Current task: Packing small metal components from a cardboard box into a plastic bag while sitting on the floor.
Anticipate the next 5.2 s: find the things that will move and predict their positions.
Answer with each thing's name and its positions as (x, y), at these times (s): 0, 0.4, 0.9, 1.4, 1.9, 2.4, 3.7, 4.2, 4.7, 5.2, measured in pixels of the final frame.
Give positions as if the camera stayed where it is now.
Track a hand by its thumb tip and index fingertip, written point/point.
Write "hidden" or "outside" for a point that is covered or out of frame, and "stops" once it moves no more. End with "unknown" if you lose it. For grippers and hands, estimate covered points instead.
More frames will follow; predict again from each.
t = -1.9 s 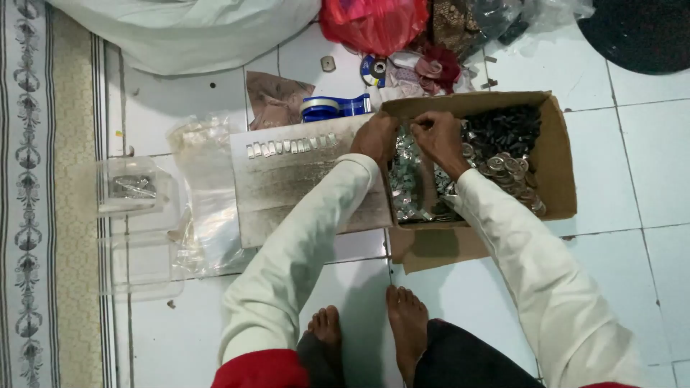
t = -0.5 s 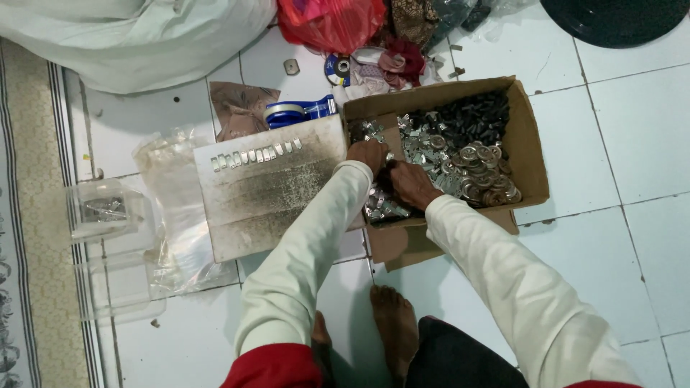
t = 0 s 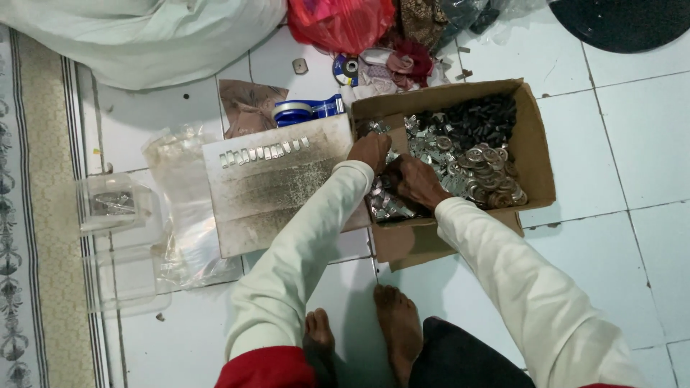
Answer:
small silver metal clip: hidden (363, 141) (307, 147) (311, 143) stops
small silver metal clip: hidden (388, 151) (334, 134) (318, 135) stops
small silver metal clip: hidden hidden hidden hidden hidden hidden hidden (302, 139) (224, 174) (226, 173)
small silver metal clip: hidden hidden hidden hidden hidden hidden hidden (329, 131) (232, 171) (230, 172)
left hand: (380, 153)/(381, 149) (363, 141)/(364, 137) (309, 154)/(308, 151) (313, 148)/(311, 144) (309, 147)/(307, 146) (387, 160)/(389, 160) (395, 159)/(388, 170) (299, 145)/(300, 137) (220, 178)/(220, 175) (222, 175)/(222, 173)
right hand: (393, 176)/(394, 168) (389, 155)/(389, 148) (333, 147)/(327, 130) (320, 138)/(313, 129) (320, 136)/(316, 127) (398, 160)/(393, 162) (404, 164)/(400, 152) (329, 133)/(328, 124) (229, 178)/(226, 171) (223, 172)/(227, 167)

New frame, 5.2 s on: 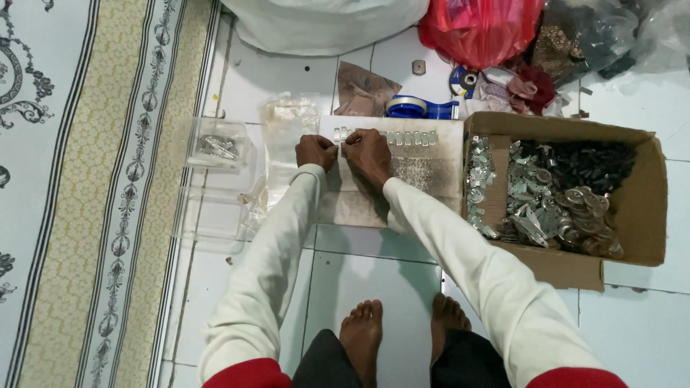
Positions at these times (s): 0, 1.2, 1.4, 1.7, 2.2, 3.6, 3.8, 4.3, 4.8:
small silver metal clip: hidden hidden hidden hidden hidden (372, 134) (355, 138) (347, 146) (349, 148)
small silver metal clip: hidden hidden hidden hidden (501, 171) (402, 138) (375, 145) (356, 146) (357, 147)
left hand: (333, 151)/(333, 149) (483, 185)/(478, 192) (477, 182)/(472, 193) (476, 185)/(471, 191) (495, 168)/(499, 164) (368, 134)/(371, 129) (349, 142)/(354, 136) (345, 147)/(348, 143) (360, 137)/(361, 133)
right hand: (344, 147)/(347, 143) (502, 190)/(498, 180) (502, 178)/(495, 175) (506, 174)/(495, 176) (503, 169)/(500, 170) (407, 147)/(405, 137) (380, 151)/(375, 142) (358, 148)/(359, 142) (394, 127)/(393, 125)

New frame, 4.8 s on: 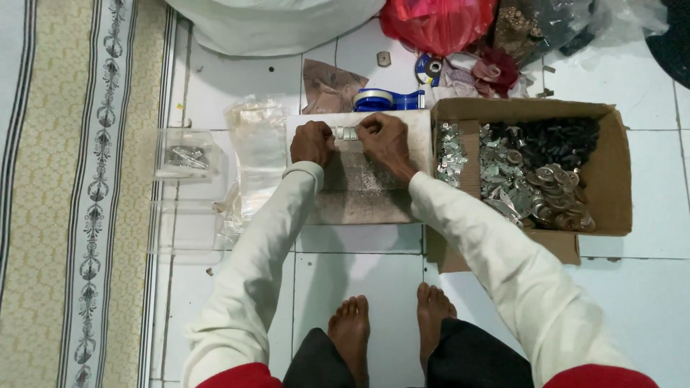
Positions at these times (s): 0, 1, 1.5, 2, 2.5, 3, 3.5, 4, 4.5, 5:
small silver metal clip: hidden hidden hidden hidden hidden (377, 126) (331, 153) stops
small silver metal clip: hidden hidden hidden hidden (461, 164) (431, 131) (347, 145) (340, 147) (343, 152) (343, 152)
left hand: (328, 141)/(329, 136) (448, 174)/(444, 180) (446, 173)/(442, 179) (448, 173)/(446, 173) (451, 164)/(458, 154) (377, 130)/(379, 126) (329, 155)/(327, 152) (329, 151)/(328, 151) (414, 148)/(415, 145) (452, 170)/(445, 169)
right hand: (361, 128)/(360, 126) (464, 172)/(459, 170) (465, 168)/(465, 174) (464, 173)/(462, 169) (463, 171)/(464, 156) (439, 131)/(438, 117) (347, 148)/(346, 141) (339, 146)/(340, 139) (439, 125)/(439, 121) (461, 175)/(457, 164)

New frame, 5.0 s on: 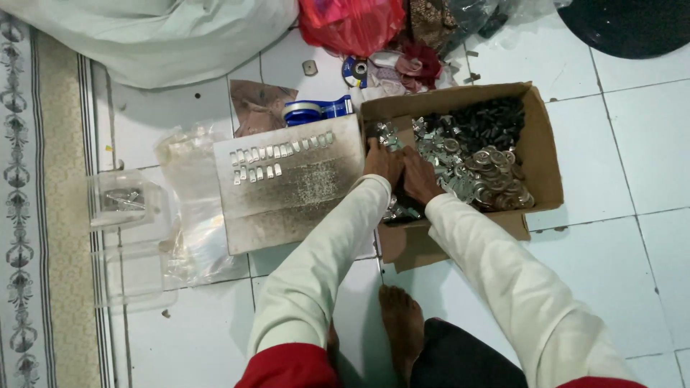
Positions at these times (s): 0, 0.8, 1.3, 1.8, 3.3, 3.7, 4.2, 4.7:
small silver metal clip: hidden hidden hidden hidden (262, 147) (277, 170) stops
small silver metal clip: hidden hidden hidden (415, 145) (267, 146) (284, 168) stops
left hand: (394, 163)/(389, 163) (391, 159)/(387, 152) (380, 157)/(383, 156) (396, 149)/(398, 150) (268, 146)/(267, 140) (342, 141)/(345, 140) (384, 161)/(382, 171) (384, 160)/(384, 158)
right hand: (403, 167)/(398, 156) (408, 158)/(402, 156) (405, 152)/(407, 154) (414, 144)/(413, 143) (281, 140)/(279, 132) (374, 136)/(375, 129) (389, 183)/(395, 191) (398, 186)/(399, 183)

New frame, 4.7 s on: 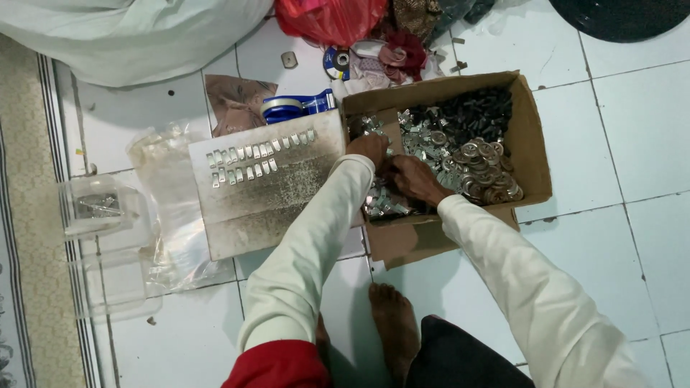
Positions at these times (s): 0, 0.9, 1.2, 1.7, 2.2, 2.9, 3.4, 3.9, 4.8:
small silver metal clip: hidden hidden hidden hidden hidden hidden (381, 131) (324, 128) (283, 147)
small silver metal clip: hidden hidden hidden hidden hidden hidden (389, 134) (338, 131) (292, 144)
left hand: (379, 149)/(378, 147) (388, 143)/(393, 143) (382, 152)/(379, 149) (380, 143)/(380, 144) (379, 149)/(377, 147) (382, 147)/(379, 142) (382, 132)/(382, 128) (321, 122)/(324, 120) (280, 149)/(283, 144)
right hand: (394, 176)/(395, 172) (399, 156)/(399, 150) (407, 179)/(403, 167) (401, 171)/(401, 169) (394, 169)/(397, 172) (396, 167)/(396, 160) (389, 137)/(391, 141) (333, 133)/(337, 129) (285, 148)/(289, 141)

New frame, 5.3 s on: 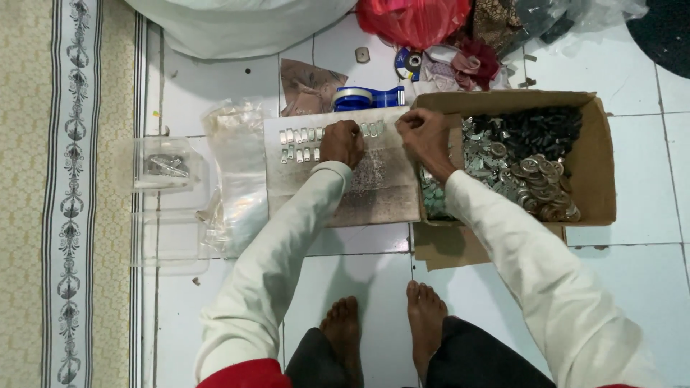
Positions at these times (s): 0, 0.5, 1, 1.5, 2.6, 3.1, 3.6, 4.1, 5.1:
small silver metal clip: hidden hidden hidden hidden (413, 134) (363, 144) (365, 144) (362, 149) (356, 158)
small silver metal clip: hidden hidden hidden hidden (448, 132) (374, 144) (371, 144) (368, 149) (362, 159)
left hand: (356, 137)/(358, 133) (438, 149)/(437, 155) (431, 158)/(428, 166) (437, 172)/(433, 174) (412, 137)/(416, 127) (357, 146)/(360, 140) (362, 146)/(362, 140) (391, 138)/(391, 134) (448, 159)/(439, 165)
right hand: (400, 126)/(399, 123) (457, 163)/(452, 156) (453, 174)/(458, 175) (463, 163)/(457, 149) (452, 133)/(456, 123) (377, 151)/(375, 141) (373, 145)/(370, 140) (448, 127)/(443, 121) (468, 170)/(456, 160)

